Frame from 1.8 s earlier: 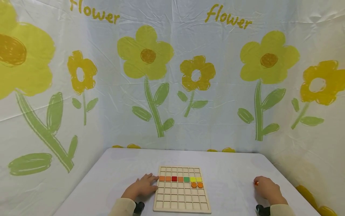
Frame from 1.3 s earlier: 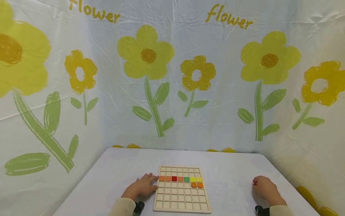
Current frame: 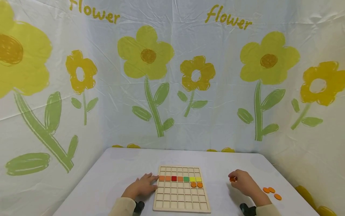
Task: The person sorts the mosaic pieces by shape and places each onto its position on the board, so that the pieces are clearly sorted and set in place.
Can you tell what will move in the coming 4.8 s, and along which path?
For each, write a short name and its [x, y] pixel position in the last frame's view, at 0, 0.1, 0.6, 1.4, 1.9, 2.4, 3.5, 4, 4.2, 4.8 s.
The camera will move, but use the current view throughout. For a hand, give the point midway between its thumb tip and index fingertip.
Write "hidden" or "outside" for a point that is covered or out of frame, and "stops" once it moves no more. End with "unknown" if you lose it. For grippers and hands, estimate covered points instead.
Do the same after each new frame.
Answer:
orange round mosaic piece: [232, 179] [231, 179] [220, 180] [207, 183] [200, 184] [196, 185] [191, 184] [188, 183] stops
right hand: [231, 183] [229, 182] [219, 184] [206, 186] [198, 187] [194, 189] [188, 186] [186, 187] stops

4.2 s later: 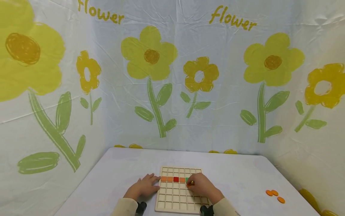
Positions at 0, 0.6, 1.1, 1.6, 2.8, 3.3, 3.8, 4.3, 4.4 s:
right hand: [188, 188] [188, 189] [193, 187] [207, 187] [244, 188] [257, 191] [266, 194] [269, 197] [268, 197]

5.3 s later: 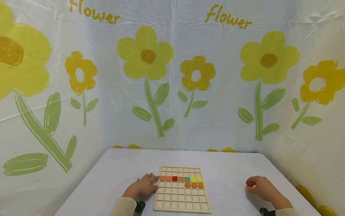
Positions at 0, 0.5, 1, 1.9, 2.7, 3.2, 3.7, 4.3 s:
orange round mosaic piece: [250, 185] [237, 183] [222, 180] [200, 182] [188, 182] [183, 183] stops
right hand: [248, 189] [235, 186] [221, 184] [199, 185] [187, 185] [181, 185] stops

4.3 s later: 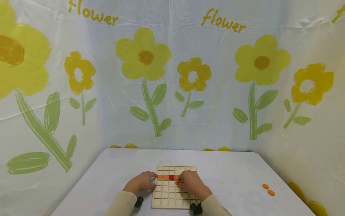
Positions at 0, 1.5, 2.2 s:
right hand: [179, 185] [210, 183] [226, 181]

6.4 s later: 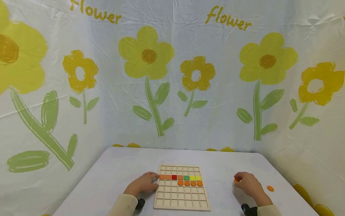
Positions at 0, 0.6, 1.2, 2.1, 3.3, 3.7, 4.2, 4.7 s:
orange round mosaic piece: [237, 180] [220, 178] [205, 177] [186, 179] [176, 181] stops
right hand: [236, 184] [220, 182] [204, 181] [184, 183] [175, 185] [174, 185] [174, 185] [183, 184]

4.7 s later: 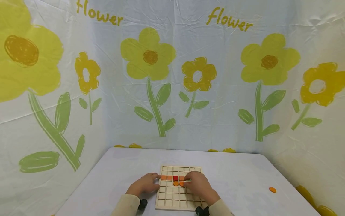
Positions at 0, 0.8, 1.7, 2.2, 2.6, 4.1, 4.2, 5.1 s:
orange round mosaic piece: [272, 190] [272, 190] [272, 190] hidden hidden [268, 188] [265, 186] [236, 181]
right hand: [184, 184] [211, 182] [234, 181] [249, 182] [263, 186] [267, 193] [266, 193] [236, 185]

